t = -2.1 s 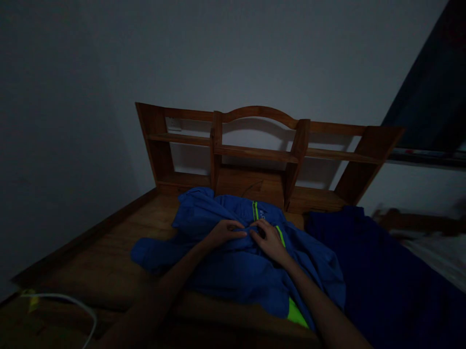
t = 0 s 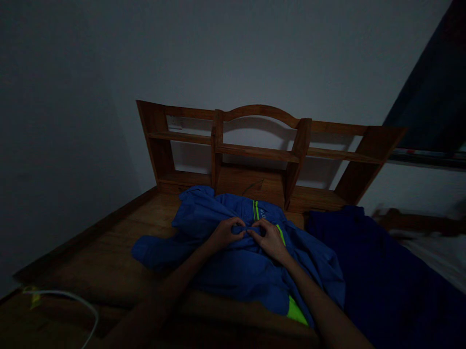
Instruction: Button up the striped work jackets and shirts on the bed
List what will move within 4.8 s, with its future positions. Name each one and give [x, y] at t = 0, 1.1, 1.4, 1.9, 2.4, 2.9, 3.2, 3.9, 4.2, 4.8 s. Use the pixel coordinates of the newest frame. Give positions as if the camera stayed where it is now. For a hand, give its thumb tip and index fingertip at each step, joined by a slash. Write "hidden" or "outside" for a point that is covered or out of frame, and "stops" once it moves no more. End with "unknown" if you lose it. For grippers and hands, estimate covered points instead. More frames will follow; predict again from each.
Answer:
left hand: [244, 233]/[246, 227] [247, 234]/[247, 225] [248, 233]/[249, 226] [246, 225]/[242, 220] [245, 225]/[240, 220] [241, 223]/[243, 223] [242, 224]/[243, 224] [246, 231]/[248, 228] stops
right hand: [251, 230]/[252, 228] [250, 230]/[251, 229] [252, 228]/[250, 228] [256, 224]/[254, 221] [274, 216]/[277, 217] [269, 217]/[274, 221] [269, 217]/[275, 223] [249, 229]/[247, 222] [252, 230]/[254, 229] [252, 231]/[252, 230]

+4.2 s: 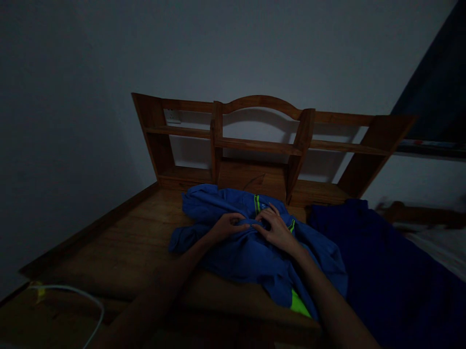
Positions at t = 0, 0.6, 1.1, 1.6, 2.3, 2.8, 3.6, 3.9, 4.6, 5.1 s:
right hand: [254, 225]/[255, 224] [253, 225]/[254, 224] [254, 225]/[253, 224] [253, 223]/[254, 222] [255, 223]/[255, 224] [255, 223]/[254, 224] [255, 224]/[253, 224] [258, 219]/[257, 219] [276, 209]/[278, 208] [275, 210]/[276, 204]

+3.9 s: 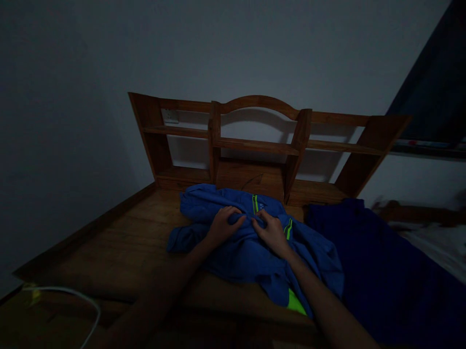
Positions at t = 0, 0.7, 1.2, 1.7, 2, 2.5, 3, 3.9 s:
left hand: [245, 218]/[244, 216] [246, 226]/[243, 219] [243, 226]/[242, 221] [245, 228]/[243, 224] [244, 225]/[245, 221] [243, 223]/[245, 219] [247, 227]/[246, 221] [243, 224]/[244, 219]
right hand: [256, 219]/[255, 218] [274, 209]/[276, 207] [273, 210]/[274, 204] [253, 225]/[249, 219] [253, 226]/[251, 225] [251, 225]/[251, 224] [254, 223]/[252, 221] [251, 227]/[252, 226]

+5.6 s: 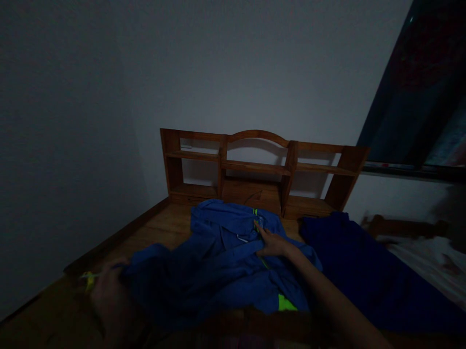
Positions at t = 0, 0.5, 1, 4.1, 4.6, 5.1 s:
light blue work jacket with thin neon stripes: [224, 260] [214, 217] [189, 184] [159, 214] stops
dark blue work jacket with wide reflective stripe: [364, 269] [364, 269] [364, 269] [271, 208] [236, 260] [232, 265]
right hand: [261, 257]/[257, 227] [249, 177]/[245, 166] [212, 204]/[219, 182] [413, 177]/[405, 167] [336, 265]/[354, 242] [257, 260]/[259, 240]

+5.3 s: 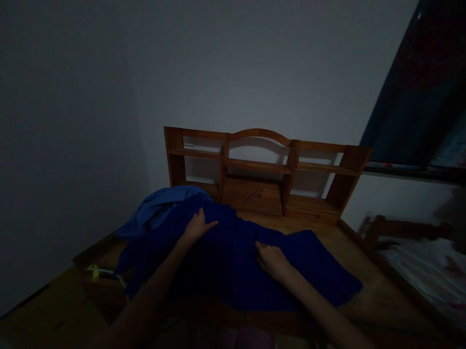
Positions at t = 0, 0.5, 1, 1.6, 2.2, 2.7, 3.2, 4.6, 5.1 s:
dark blue work jacket with wide reflective stripe: [233, 259] [244, 246] [273, 248] [282, 253] [276, 252] [284, 234] [285, 242] [279, 252] [260, 253]
left hand: [215, 221]/[203, 211] [200, 196]/[208, 194] [200, 284]/[198, 292] [211, 285]/[214, 290] [142, 284]/[164, 260] [182, 212]/[175, 215] [237, 238]/[237, 218] unknown
right hand: [259, 256]/[255, 246] [277, 234]/[275, 227] [305, 239]/[301, 220] [276, 251]/[275, 236] [287, 207]/[284, 211] [342, 171]/[346, 167] [311, 228]/[315, 209] [306, 180]/[302, 161] [313, 249]/[321, 227]

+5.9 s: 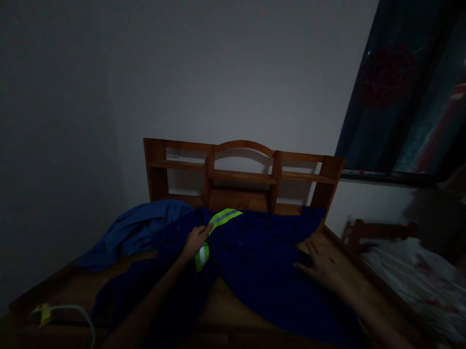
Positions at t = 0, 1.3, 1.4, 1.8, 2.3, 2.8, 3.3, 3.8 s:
dark blue work jacket with wide reflective stripe: [249, 260] [257, 268] [258, 269] [253, 265] stops
left hand: [212, 228]/[210, 234] [232, 231]/[227, 221] [232, 231]/[227, 222] [229, 229]/[223, 221] [231, 230]/[229, 227] [233, 234]/[230, 232] [233, 234]/[232, 230] [233, 235]/[229, 228]

